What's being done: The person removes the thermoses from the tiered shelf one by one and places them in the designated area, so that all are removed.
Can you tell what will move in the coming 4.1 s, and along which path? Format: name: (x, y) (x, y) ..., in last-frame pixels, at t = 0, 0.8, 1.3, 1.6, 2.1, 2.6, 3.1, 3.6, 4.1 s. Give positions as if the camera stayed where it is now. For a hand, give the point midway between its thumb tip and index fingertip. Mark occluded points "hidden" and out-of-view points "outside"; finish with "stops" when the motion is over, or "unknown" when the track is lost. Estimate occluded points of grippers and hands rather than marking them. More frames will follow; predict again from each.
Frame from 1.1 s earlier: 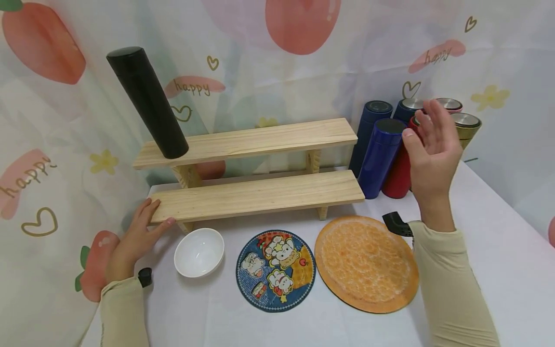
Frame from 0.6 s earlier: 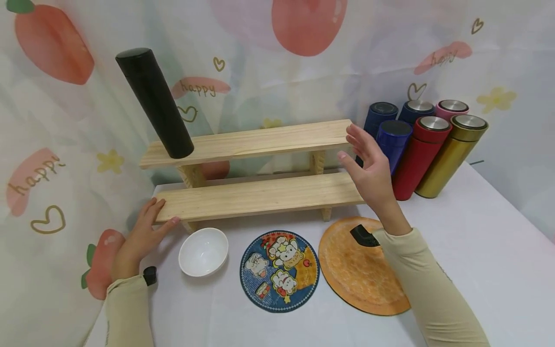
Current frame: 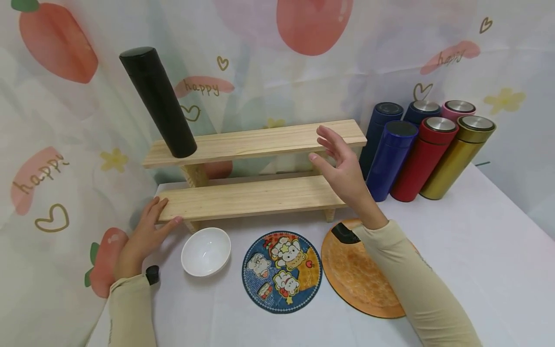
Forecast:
black thermos: (160, 103) (160, 103) (160, 103) (160, 103) (160, 103) (160, 103) (157, 102) (155, 105) (143, 103)
right hand: (325, 142) (290, 140) (261, 138) (242, 137) (211, 129) (190, 116) (175, 104) (172, 105) (164, 108)

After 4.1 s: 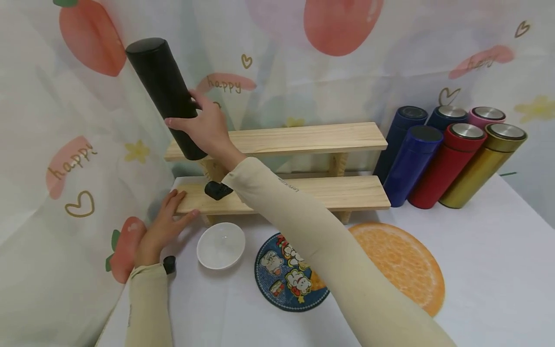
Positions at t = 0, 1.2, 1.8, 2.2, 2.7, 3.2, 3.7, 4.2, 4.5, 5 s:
black thermos: (169, 99) (233, 117) (268, 128) (298, 136) (334, 144) (362, 149) (407, 155) (435, 162) (441, 170) (428, 181)
right hand: (188, 104) (246, 122) (279, 133) (308, 139) (343, 146) (372, 152) (414, 158) (443, 163) (447, 171) (434, 182)

